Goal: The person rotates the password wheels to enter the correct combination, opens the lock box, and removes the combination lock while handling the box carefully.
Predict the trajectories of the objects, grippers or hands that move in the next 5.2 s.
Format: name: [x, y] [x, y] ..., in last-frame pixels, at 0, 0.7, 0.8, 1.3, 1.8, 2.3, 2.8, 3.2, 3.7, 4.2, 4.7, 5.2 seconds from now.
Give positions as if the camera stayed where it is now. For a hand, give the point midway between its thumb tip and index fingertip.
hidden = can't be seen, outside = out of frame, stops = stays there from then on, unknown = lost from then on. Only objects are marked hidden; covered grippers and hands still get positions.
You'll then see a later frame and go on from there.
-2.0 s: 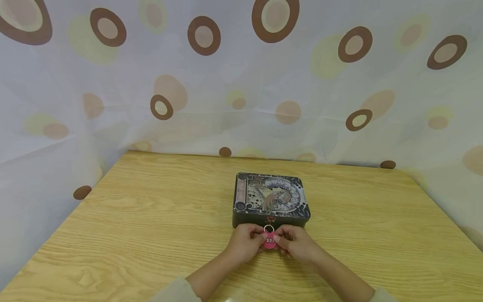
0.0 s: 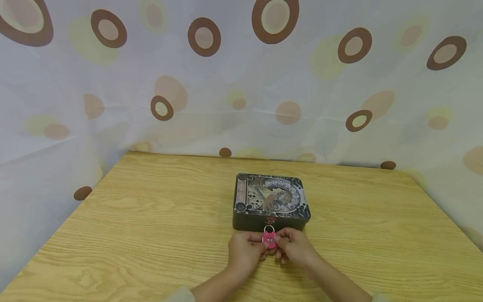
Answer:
pink combination padlock: [269, 239] [270, 238] [271, 238] [269, 239] [268, 239] [268, 239] [268, 238] [268, 238] [269, 239] [270, 242] [274, 244] [281, 245]
left hand: [272, 240] [274, 237] [274, 237] [273, 237] [271, 237] [270, 236] [268, 236] [268, 235] [270, 236] [272, 239] [276, 241] [282, 242]
right hand: [277, 237] [279, 236] [279, 236] [277, 234] [273, 233] [275, 232] [276, 232] [278, 233] [279, 234] [280, 235] [281, 235] [287, 239]

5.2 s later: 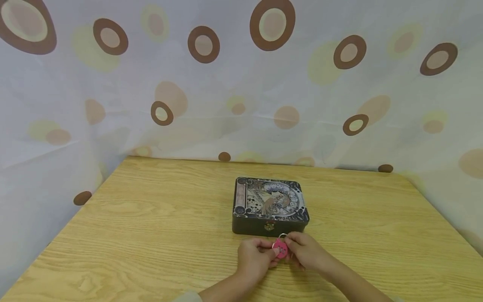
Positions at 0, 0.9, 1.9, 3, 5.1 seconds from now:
pink combination padlock: [280, 248] [298, 250] [321, 246] [331, 237] hidden
left hand: [282, 245] [300, 247] [319, 244] [332, 237] unknown
right hand: [287, 242] [306, 243] [329, 241] [340, 230] unknown

